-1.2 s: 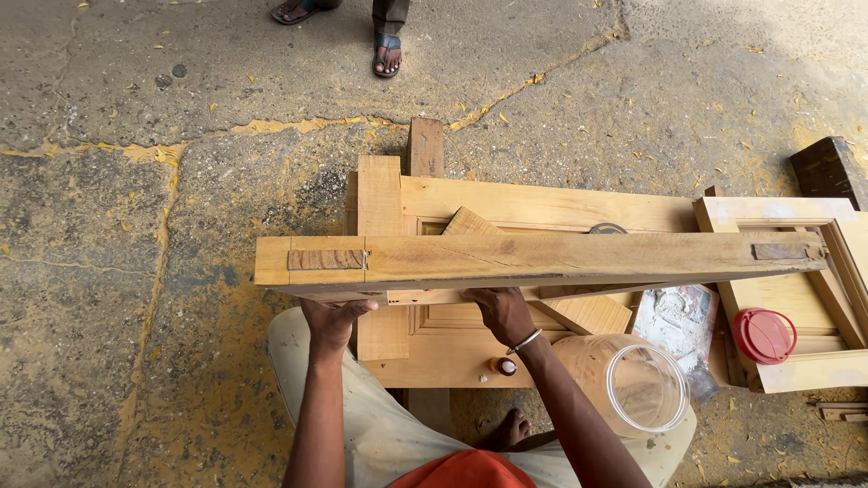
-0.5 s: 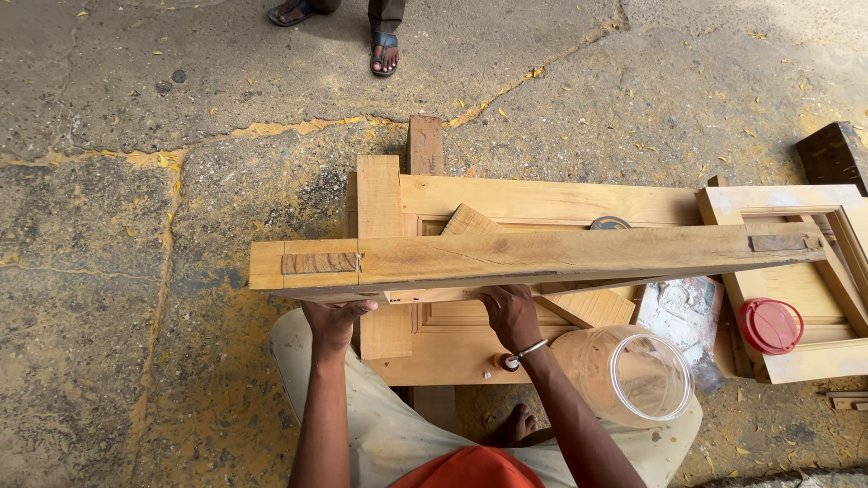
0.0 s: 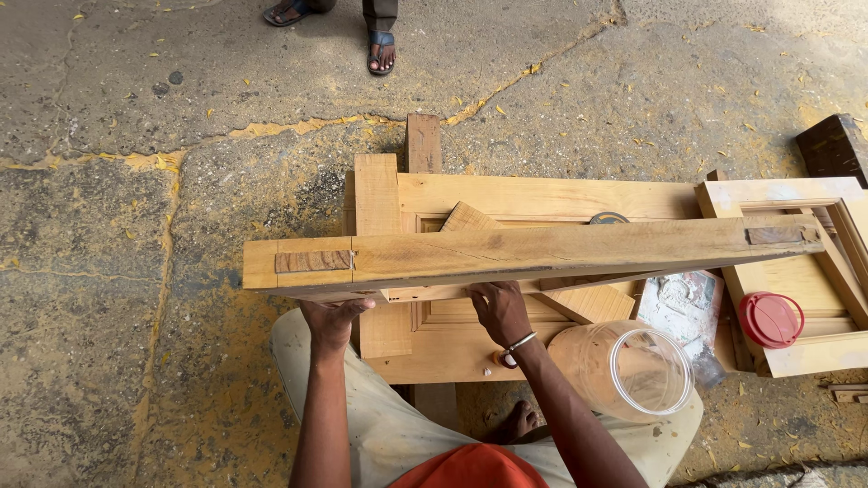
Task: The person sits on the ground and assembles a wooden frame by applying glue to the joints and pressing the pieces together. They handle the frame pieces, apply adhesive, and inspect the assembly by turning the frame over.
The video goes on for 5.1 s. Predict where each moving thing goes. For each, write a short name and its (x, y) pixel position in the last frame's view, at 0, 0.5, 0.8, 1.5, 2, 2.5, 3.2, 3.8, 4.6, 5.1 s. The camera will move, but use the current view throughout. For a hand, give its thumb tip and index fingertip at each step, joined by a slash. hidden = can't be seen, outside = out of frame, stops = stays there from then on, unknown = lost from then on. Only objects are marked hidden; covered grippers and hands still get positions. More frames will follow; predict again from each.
long wooden frame with exposed tenon joints: (532, 259) (539, 261) (538, 254) (541, 252) (538, 251) (533, 255) (536, 264) (515, 257) (559, 266) (560, 267)
left hand: (368, 303)/(336, 261) (370, 305)/(342, 264) (368, 303)/(342, 264) (371, 303)/(345, 263) (371, 303)/(344, 263) (370, 304)/(340, 264) (366, 305)/(339, 271) (364, 301)/(333, 267) (385, 309)/(358, 275) (384, 308)/(357, 274)
right hand: (471, 292)/(472, 292) (470, 288)/(475, 284) (463, 286)/(468, 276) (464, 284)/(469, 284) (465, 288)/(470, 287) (468, 292)/(471, 290) (570, 334)/(574, 334) (597, 365)/(605, 371) (586, 363)/(600, 370) (700, 378)/(708, 377)

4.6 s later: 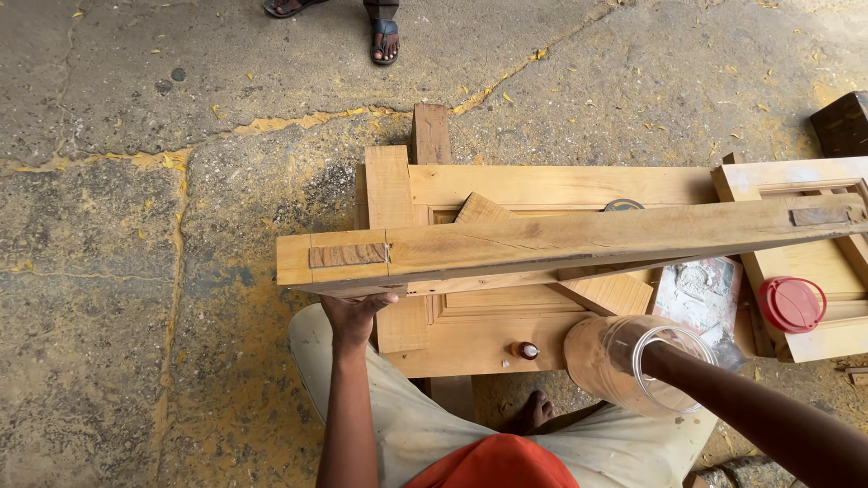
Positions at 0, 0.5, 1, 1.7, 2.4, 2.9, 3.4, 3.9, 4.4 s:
long wooden frame with exposed tenon joints: (570, 247) (570, 247) (568, 240) (568, 248) (569, 245) (572, 245) (568, 242) (570, 240) (521, 235)
left hand: (392, 295)/(364, 262) (392, 294)/(363, 260) (395, 293)/(368, 255) (392, 299)/(376, 266) (391, 296)/(367, 257) (396, 297)/(370, 255) (395, 295)/(362, 251) (393, 292)/(362, 249) (378, 294)/(333, 248)
right hand: (593, 345)/(608, 351) (714, 356)/(722, 354) (483, 289)/(482, 284) (488, 290)/(485, 280) (484, 284)/(489, 283) (485, 283)/(485, 283) (489, 285)/(488, 280) (488, 284)/(488, 279) (474, 279)/(478, 278)

